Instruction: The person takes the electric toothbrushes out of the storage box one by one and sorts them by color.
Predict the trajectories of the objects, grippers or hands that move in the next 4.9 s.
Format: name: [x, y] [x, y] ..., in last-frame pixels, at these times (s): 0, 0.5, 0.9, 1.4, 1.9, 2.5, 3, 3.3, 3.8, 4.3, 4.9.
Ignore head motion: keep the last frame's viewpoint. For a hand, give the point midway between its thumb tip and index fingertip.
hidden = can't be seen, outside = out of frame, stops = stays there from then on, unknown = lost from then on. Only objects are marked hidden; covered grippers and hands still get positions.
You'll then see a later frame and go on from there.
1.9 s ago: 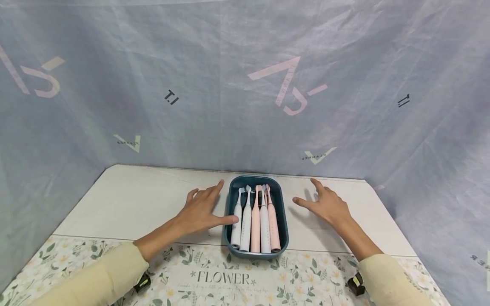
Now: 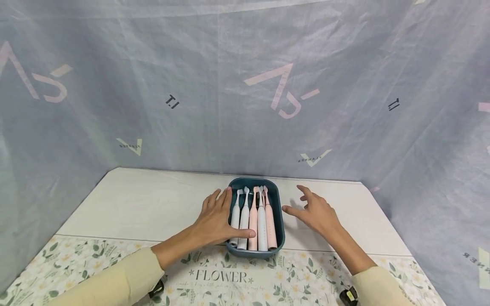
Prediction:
white electric toothbrush: [262, 221] [262, 221] [262, 221] [262, 221] [262, 221] [262, 221] [261, 222] [261, 221] [258, 217] [261, 215] [264, 209]
right hand: [291, 196] [286, 194] [276, 198] [265, 199] [258, 203] [257, 202] [260, 198] [260, 198] [256, 197] [262, 193] [268, 188]

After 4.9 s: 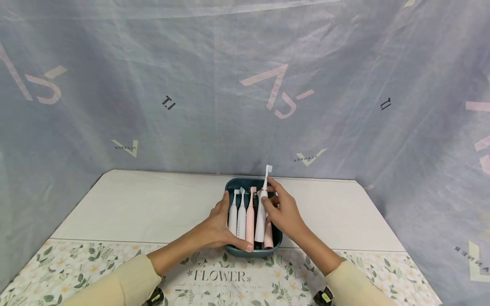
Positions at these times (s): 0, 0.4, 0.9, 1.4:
white electric toothbrush: [262, 208] [269, 201] [278, 193] [288, 185]
right hand: [265, 188] [274, 182] [285, 175] [299, 168]

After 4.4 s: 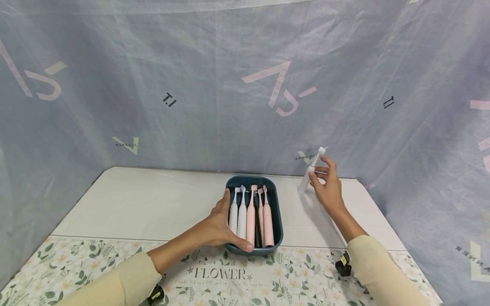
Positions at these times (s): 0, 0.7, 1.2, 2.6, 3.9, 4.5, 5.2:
right hand: [317, 165] [314, 178] [306, 183] [282, 180] [255, 190] [245, 197] [240, 202]

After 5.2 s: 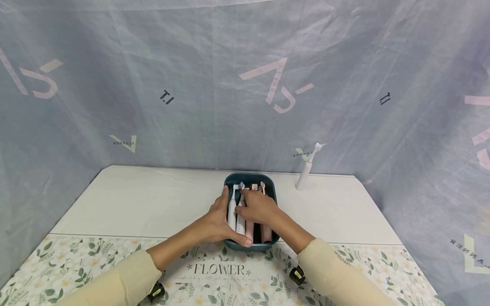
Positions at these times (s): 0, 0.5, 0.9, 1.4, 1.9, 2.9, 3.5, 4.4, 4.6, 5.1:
white electric toothbrush: [240, 217] [241, 215] [243, 214] [248, 211] [251, 207] [256, 201] [260, 193] [271, 186] [276, 182] [286, 180]
right hand: [239, 199] [238, 197] [239, 193] [240, 193] [246, 187] [258, 181] [265, 175] [278, 171] [283, 169] [295, 168]

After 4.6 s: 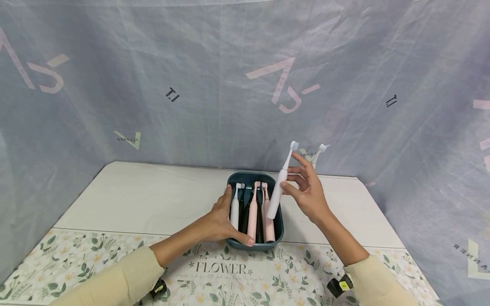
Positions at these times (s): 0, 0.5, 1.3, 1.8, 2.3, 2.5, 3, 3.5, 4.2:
white electric toothbrush: [280, 183] [291, 181] [311, 177] [319, 175] [324, 174] [325, 173] [323, 173] stops
right hand: [288, 170] [300, 169] [321, 166] [330, 165] [334, 166] [335, 165] [332, 165] stops

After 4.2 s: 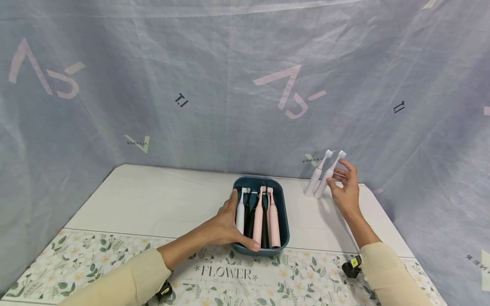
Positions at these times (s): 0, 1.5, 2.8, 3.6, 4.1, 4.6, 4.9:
right hand: [336, 169] [332, 173] [327, 179] [308, 180] [296, 180] [286, 180] [283, 180]

